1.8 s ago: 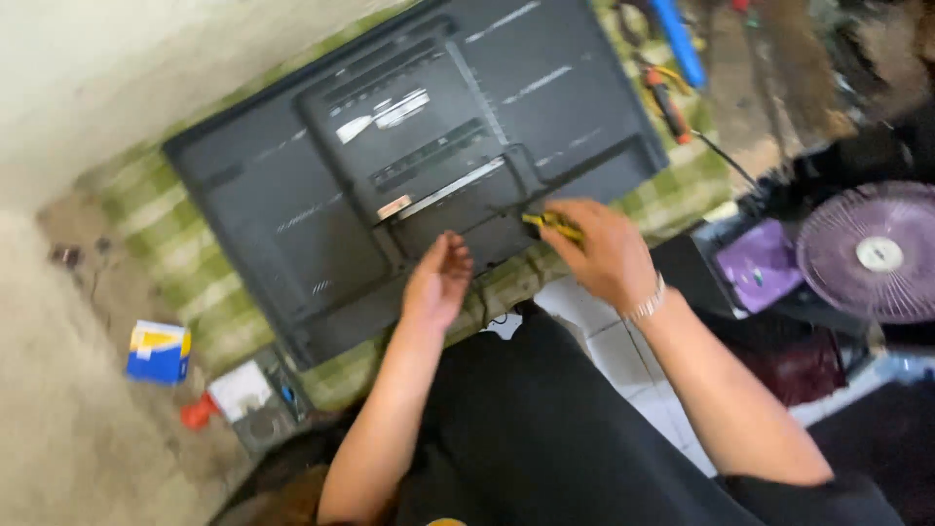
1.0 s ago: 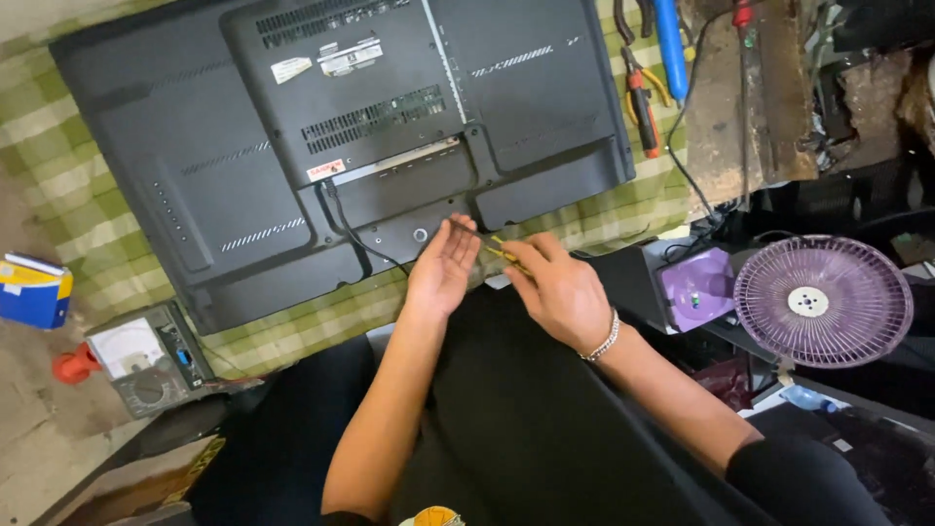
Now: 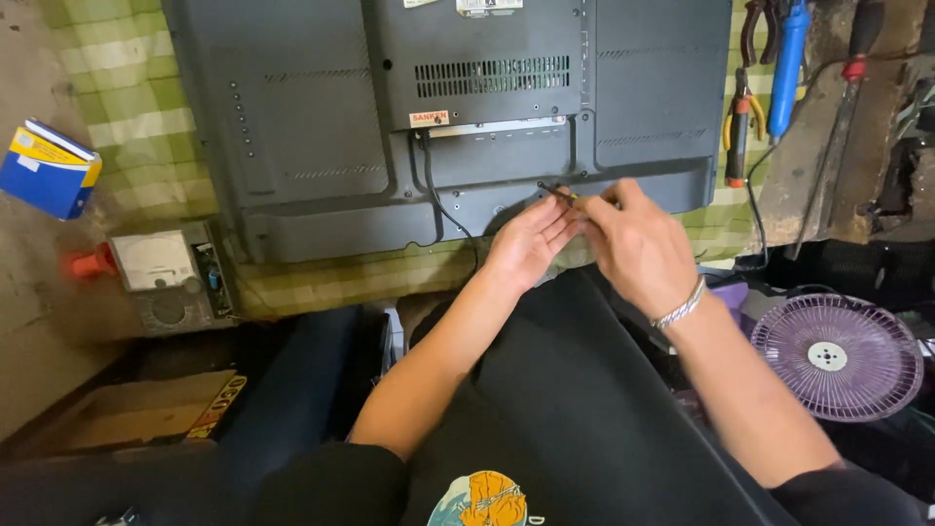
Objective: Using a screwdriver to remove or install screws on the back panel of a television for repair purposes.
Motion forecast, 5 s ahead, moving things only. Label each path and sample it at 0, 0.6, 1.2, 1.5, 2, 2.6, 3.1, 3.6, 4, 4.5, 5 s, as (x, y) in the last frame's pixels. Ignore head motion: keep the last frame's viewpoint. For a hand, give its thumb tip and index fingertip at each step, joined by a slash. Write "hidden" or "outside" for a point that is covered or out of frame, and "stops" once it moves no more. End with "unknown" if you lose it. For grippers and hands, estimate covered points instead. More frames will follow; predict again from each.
yellow and black screwdriver: (579, 202) (571, 192) (559, 190) (561, 186) (558, 182) (575, 220) (524, 242) (728, 247) (848, 226) (837, 186) (835, 177)
left hand: (557, 197)/(566, 189) (558, 187)/(568, 187) (8, 24)/outside (14, 50)/outside outside/(2, 32) (10, 59)/outside (206, 71)/(205, 52) (558, 143)/(572, 137) (691, 157)/(690, 154) (764, 184)/(753, 183) (757, 181)/(748, 184)
right hand: (589, 225)/(588, 216) (578, 206)/(600, 198) (571, 187)/(598, 187) (573, 164)/(602, 175) (541, 196)/(568, 174) (581, 239)/(586, 215) (527, 280)/(542, 257) (731, 279)/(750, 259) (846, 248)/(853, 228) (839, 199)/(847, 183) (836, 190)/(838, 173)

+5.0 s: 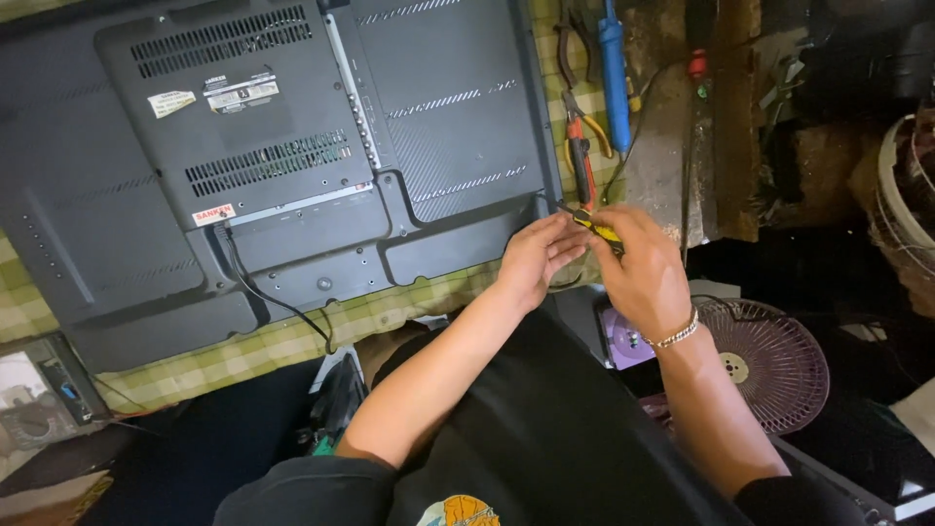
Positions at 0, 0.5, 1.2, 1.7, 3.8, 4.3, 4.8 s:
yellow and black screwdriver: (590, 222) (578, 215) (577, 202) (574, 206) hidden hidden (481, 314)
left hand: (562, 218)/(569, 217) (517, 243)/(510, 179) (519, 251)/(510, 185) (521, 252)/(509, 187) outside outside outside
right hand: (593, 236)/(592, 218) (585, 232)/(584, 220) (572, 196)/(596, 194) (577, 211)/(577, 193) unknown

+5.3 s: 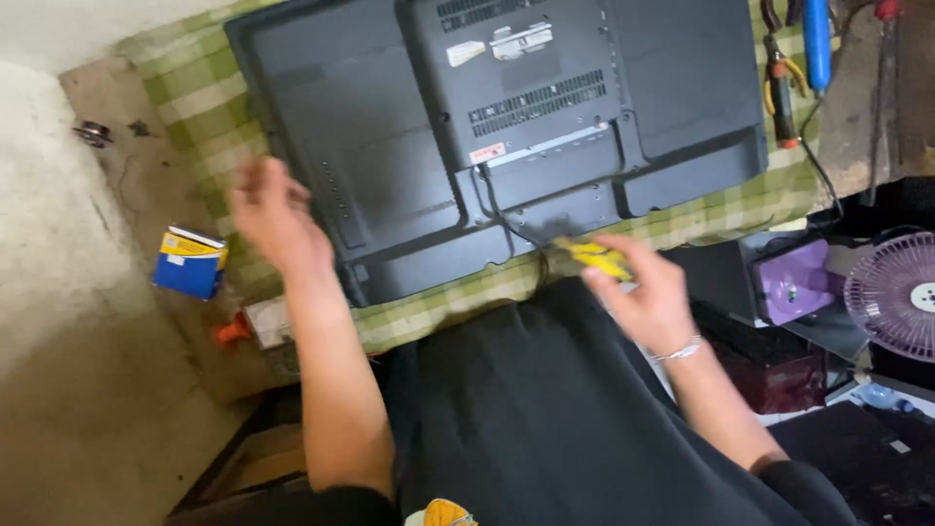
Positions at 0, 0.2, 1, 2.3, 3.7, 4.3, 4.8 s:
yellow and black screwdriver: (580, 251) (567, 263) (630, 264) (609, 207) (622, 201) (704, 22) (688, 16)
left hand: (271, 157)/(258, 166) (408, 218)/(407, 215) (512, 243)/(515, 240) (497, 199)/(503, 196) (510, 189)/(515, 184) (488, 195)/(476, 179) (486, 192)/(476, 179)
right hand: (588, 270)/(598, 239) (573, 283)/(574, 253) (639, 279)/(636, 255) (621, 222)/(617, 201) (632, 212)/(628, 186) (718, 29)/(723, 12) (694, 23)/(693, 0)

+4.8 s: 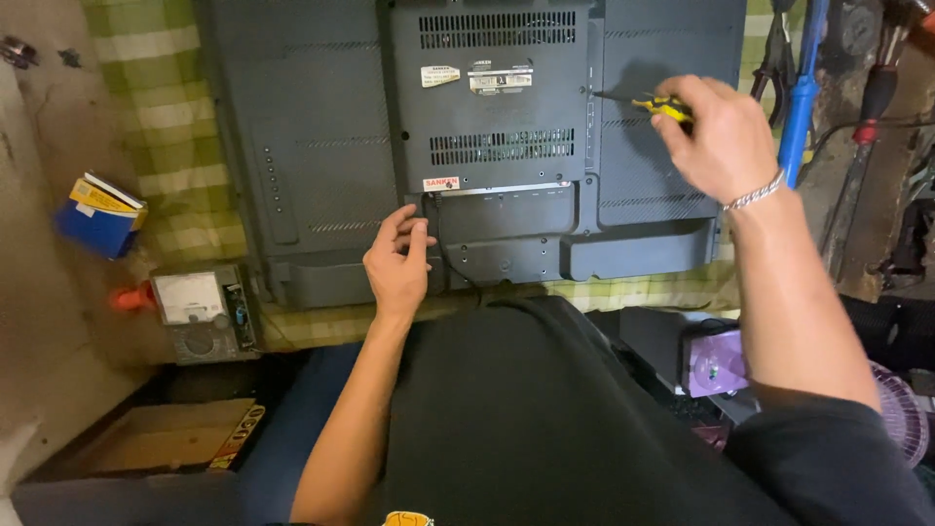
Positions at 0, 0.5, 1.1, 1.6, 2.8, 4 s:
yellow and black screwdriver: (656, 105) (643, 72) (656, 65) (688, 71) (627, 91) (514, 349)
left hand: (418, 226)/(413, 207) (417, 231)/(414, 213) (407, 233)/(407, 214) (81, 104)/(51, 98) (364, 220)/(358, 230) (425, 293)/(434, 283)
right hand: (660, 114)/(664, 91) (649, 46)/(673, 27) (659, 33)/(683, 33) (707, 57)/(693, 44) (638, 99)/(653, 99) (527, 367)/(524, 347)

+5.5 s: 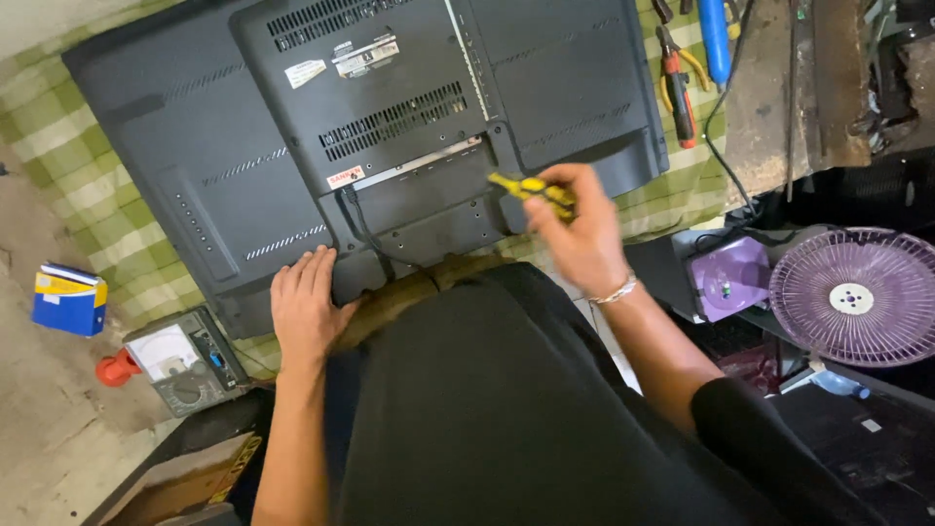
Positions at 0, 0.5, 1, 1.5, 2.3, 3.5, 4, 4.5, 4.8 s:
yellow and black screwdriver: (523, 188) (605, 121) (538, 88) (527, 102) (595, 128) (421, 263) (362, 291) (464, 251) (571, 237)
left hand: (356, 295)/(334, 251) (362, 294)/(325, 254) (266, 295)/(213, 283) (260, 297)/(199, 293) (257, 299)/(200, 300) (261, 353)/(214, 351) (259, 359)/(211, 357) (259, 358)/(213, 355) (268, 346)/(217, 349)
right hand: (535, 200)/(547, 177) (626, 139)/(642, 128) (563, 102)/(582, 92) (554, 114)/(567, 97) (617, 135)/(632, 123) (437, 269)/(446, 246) (375, 298)/(388, 273) (483, 261)/(499, 249) (590, 247)/(610, 238)

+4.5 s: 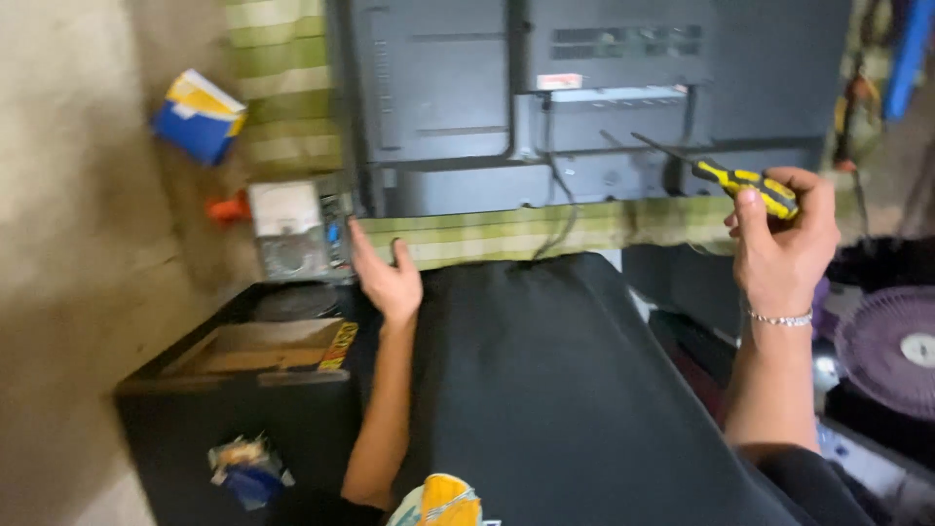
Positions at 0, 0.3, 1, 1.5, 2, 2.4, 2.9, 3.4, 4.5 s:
yellow and black screwdriver: (722, 175) (824, 193) outside outside outside outside (850, 71) (774, 77) (698, 94)
left hand: (394, 242)/(351, 223) (401, 234)/(357, 218) (504, 194)/(475, 210) (527, 192)/(520, 190) (536, 194)/(499, 212) (534, 194)/(500, 213) (583, 120)/(542, 96) (586, 104)/(573, 64) (572, 112)/(567, 66)
right hand: (748, 187)/(770, 180) (848, 205)/(871, 203) outside outside outside outside (874, 77)/(892, 52) (785, 85)/(806, 56) (709, 105)/(709, 87)

